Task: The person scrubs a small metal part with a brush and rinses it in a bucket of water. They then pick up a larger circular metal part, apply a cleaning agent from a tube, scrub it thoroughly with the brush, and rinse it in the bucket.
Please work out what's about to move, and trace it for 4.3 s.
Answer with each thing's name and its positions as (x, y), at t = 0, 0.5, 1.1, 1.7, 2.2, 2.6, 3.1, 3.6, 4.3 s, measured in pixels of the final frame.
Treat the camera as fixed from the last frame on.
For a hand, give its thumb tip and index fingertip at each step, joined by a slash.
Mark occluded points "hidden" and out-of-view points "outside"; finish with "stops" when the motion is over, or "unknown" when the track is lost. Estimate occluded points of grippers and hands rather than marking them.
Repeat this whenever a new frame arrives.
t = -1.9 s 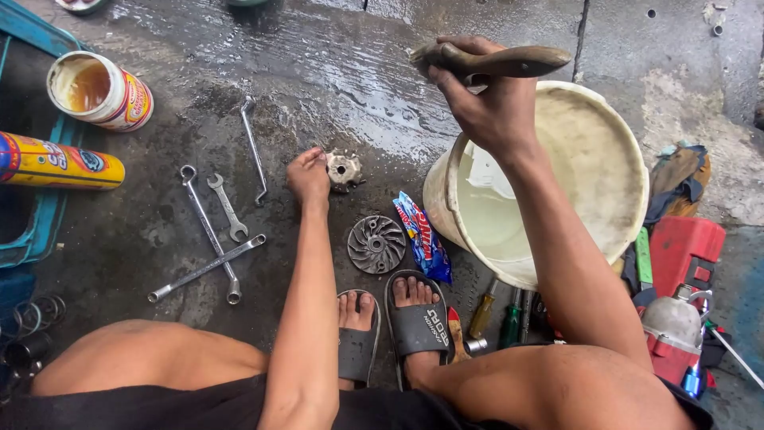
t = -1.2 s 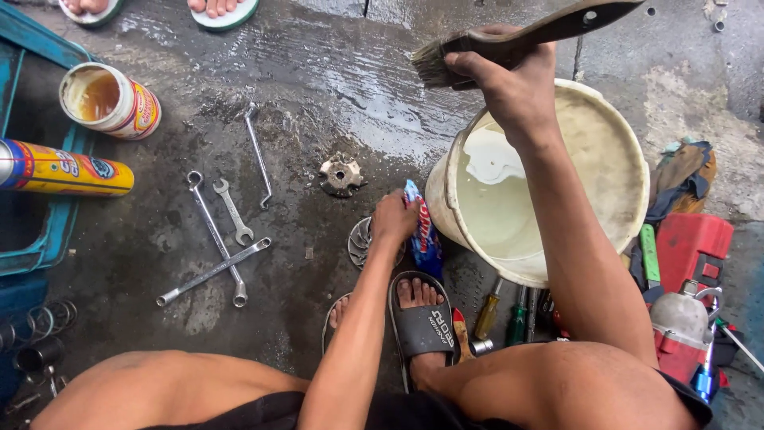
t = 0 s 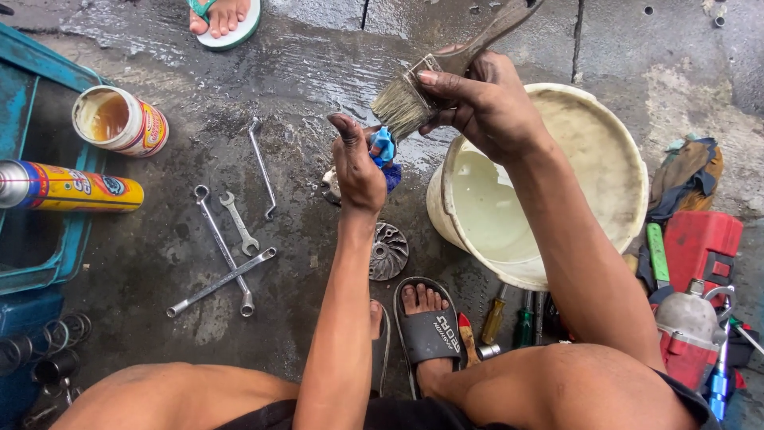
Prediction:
wooden-handled paintbrush: (451, 63) (451, 66) (493, 55) (490, 57) (485, 54) (477, 55) (469, 54) (465, 82) (393, 164)
small notched metal plate: (332, 185) (332, 185) (332, 185) (341, 185) (341, 184) (347, 157) (377, 134) (363, 136) (346, 132)
blue soap packet: (384, 161) (387, 149) (411, 206) (414, 230) stops
left hand: (337, 128)/(376, 164) (349, 113)/(392, 151) (376, 127)/(384, 129) (366, 191)/(311, 190) (361, 190)/(320, 186) (352, 148)/(342, 136) (340, 97)/(374, 73) (347, 95)/(375, 71) (341, 92)/(372, 73)
right hand: (430, 79)/(426, 73) (430, 78)/(444, 85) (482, 42)/(462, 38) (479, 44)/(462, 44) (478, 44)/(459, 41) (466, 42)/(448, 37) (429, 65)/(436, 42) (405, 87)/(411, 45) (362, 144)/(351, 135)

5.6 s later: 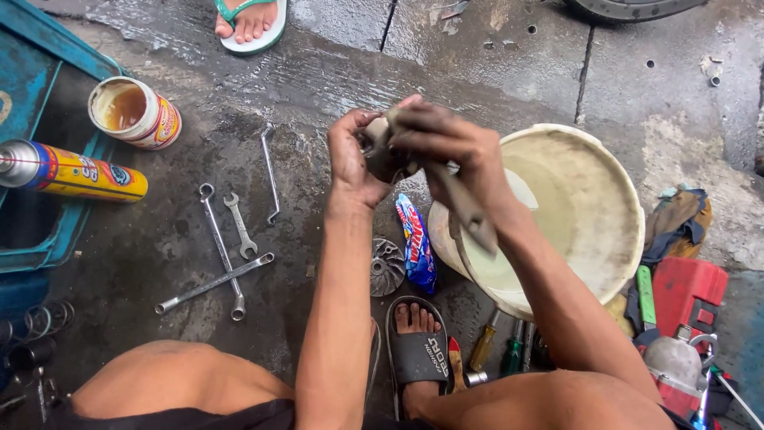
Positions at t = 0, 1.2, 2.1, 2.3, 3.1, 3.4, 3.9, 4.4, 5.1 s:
wooden-handled paintbrush: (437, 171) (471, 130) (382, 109) (267, 107) (217, 144) (231, 161) (374, 104) (607, 140) (583, 108)
small notched metal plate: (382, 149) (391, 166) (303, 175) (204, 195) (178, 219) (169, 228) (238, 194) (395, 154) (394, 146)
left hand: (366, 118)/(406, 100) (388, 122)/(389, 141) (285, 131)/(280, 124) (144, 152)/(155, 125) (79, 203)/(102, 187) (98, 210)/(109, 187) (173, 168)/(201, 149) (351, 116)/(396, 101) (359, 106)/(401, 100)
right hand: (411, 144)/(395, 143) (416, 154)/(417, 135) (337, 100)/(335, 113) (211, 119)/(222, 88) (151, 165)/(164, 136) (169, 147)/(169, 141) (342, 26)/(316, 43) (576, 126)/(579, 148) (518, 122)/(531, 104)

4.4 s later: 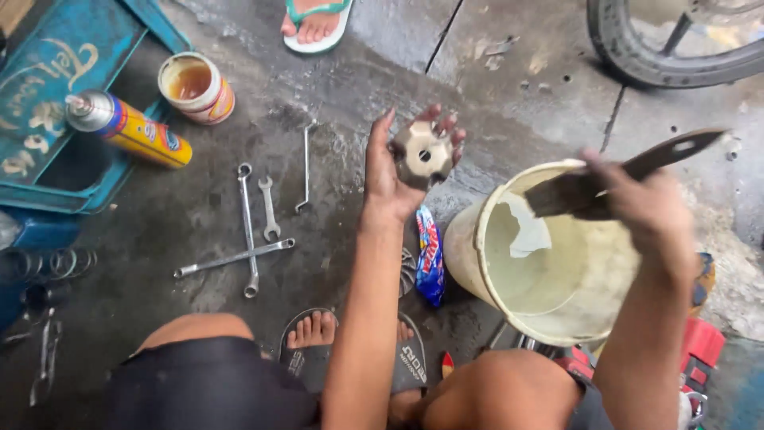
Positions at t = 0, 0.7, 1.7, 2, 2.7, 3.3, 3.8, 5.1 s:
wooden-handled paintbrush: (618, 177) (605, 139) (447, 153) (457, 134) (473, 137) (489, 133) (487, 131) (466, 135)
small notched metal plate: (424, 155) (421, 149) (414, 150) (415, 155) (413, 166) (408, 164) (406, 156) (390, 125)
left hand: (390, 113)/(434, 107) (396, 107)/(435, 108) (411, 116)/(434, 113) (407, 120)/(428, 120) (407, 126)/(432, 143) (407, 129)/(424, 144) (406, 121)/(421, 133) (371, 102)/(377, 103)
right hand: (592, 159)/(591, 180) (544, 143)/(557, 129) (425, 154)/(427, 156) (437, 148)/(439, 140) (445, 153)/(446, 136) (460, 149)/(464, 131) (454, 146)/(457, 126) (440, 145)/(446, 126)

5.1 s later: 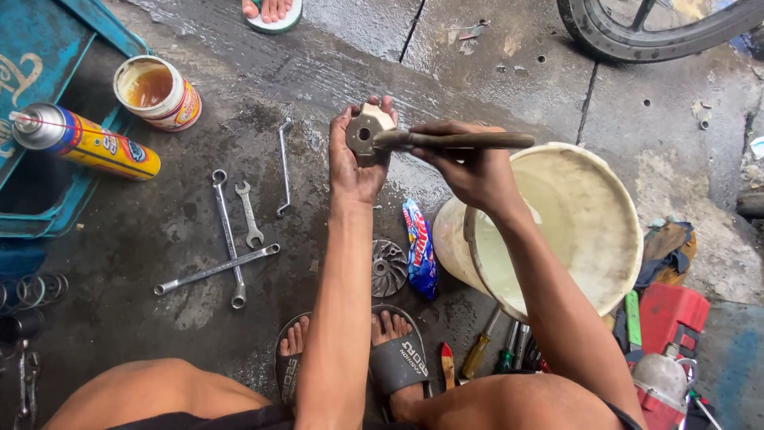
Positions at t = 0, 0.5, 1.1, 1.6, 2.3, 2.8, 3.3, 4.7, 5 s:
wooden-handled paintbrush: (444, 141) (453, 133) (459, 120) (475, 118) (466, 123) (436, 141) (431, 144) (478, 114) (466, 125)
small notched metal plate: (368, 134) (369, 136) (370, 128) (372, 130) (373, 128) (374, 138) (382, 153) (392, 176) (390, 175)
left hand: (346, 111)/(352, 111) (339, 110)/(347, 109) (339, 109)/(347, 95) (348, 108)/(360, 93) (330, 109)/(353, 104) (352, 118)/(373, 89) (349, 115)/(402, 108) (368, 118)/(419, 144) (375, 123)/(418, 144)
right hand: (419, 153)/(423, 133) (419, 141)/(426, 120) (427, 138)/(432, 112) (439, 136)/(445, 111) (434, 135)/(440, 110) (415, 156)/(409, 137) (412, 152)/(406, 136) (439, 127)/(446, 99) (434, 147)/(434, 124)

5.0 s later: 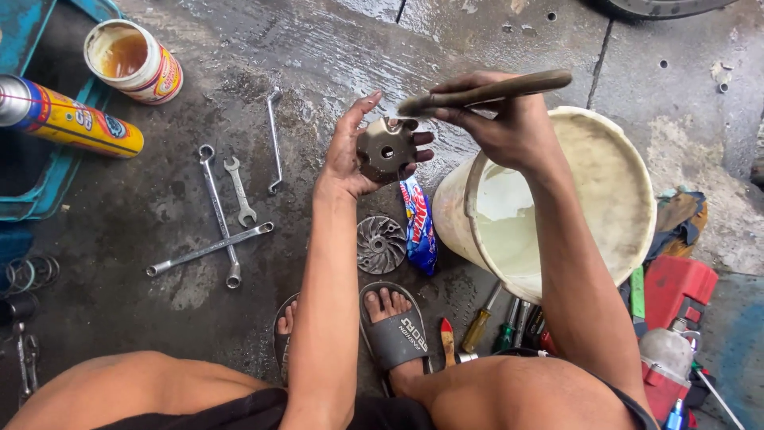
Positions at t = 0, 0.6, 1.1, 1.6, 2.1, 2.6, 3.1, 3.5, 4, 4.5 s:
wooden-handled paintbrush: (472, 96) (463, 104) (469, 98) (455, 103) (485, 86) (470, 95) (389, 138) (402, 160) (402, 152) (403, 159)
small notched metal plate: (387, 152) (368, 131) (370, 125) (376, 124) (395, 147) (392, 144) (364, 157) (369, 158) (373, 154) (375, 157)
left hand: (370, 94)/(417, 118) (346, 92)/(367, 84) (344, 94)/(360, 84) (358, 93)/(388, 74) (367, 91)/(423, 115) (367, 90)/(397, 104) (347, 118)/(392, 114) (356, 118)/(390, 111) (360, 116)/(388, 111) (358, 111)/(390, 120)
right hand: (435, 121)/(436, 95) (418, 129)/(426, 106) (419, 129)/(425, 103) (410, 129)/(413, 98) (433, 113)/(437, 86) (429, 96)/(439, 78) (372, 152)/(376, 132) (389, 156)/(378, 156) (382, 152)/(379, 142) (392, 156)/(388, 152)

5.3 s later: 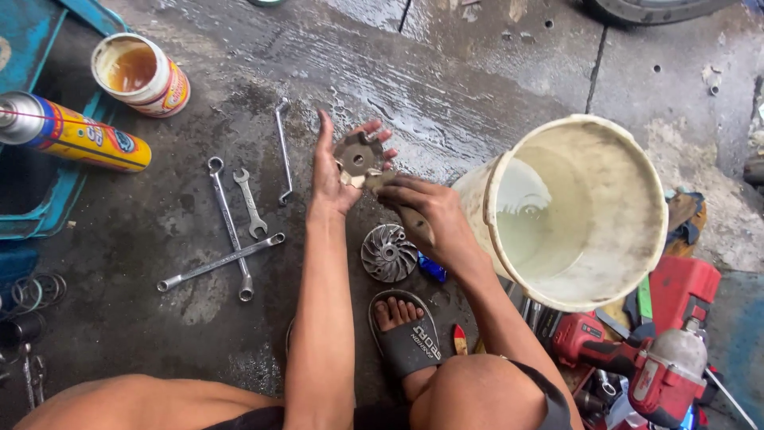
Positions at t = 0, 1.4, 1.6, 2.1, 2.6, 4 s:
wooden-handled paintbrush: (401, 208) (411, 199) (449, 211) stops
small notched metal plate: (359, 159) (353, 145) (401, 137) (443, 131) (429, 149) (448, 116)
left hand: (315, 112)/(374, 123) (331, 114)/(361, 102) (379, 97)/(418, 93) (420, 96)/(456, 90) (412, 100)/(437, 120) (445, 133)/(421, 96)
right hand: (384, 195)/(370, 192) (390, 205)/(394, 199) (517, 200)/(498, 196) (506, 162)/(504, 175) (511, 98)/(498, 117) (508, 96)/(494, 116)

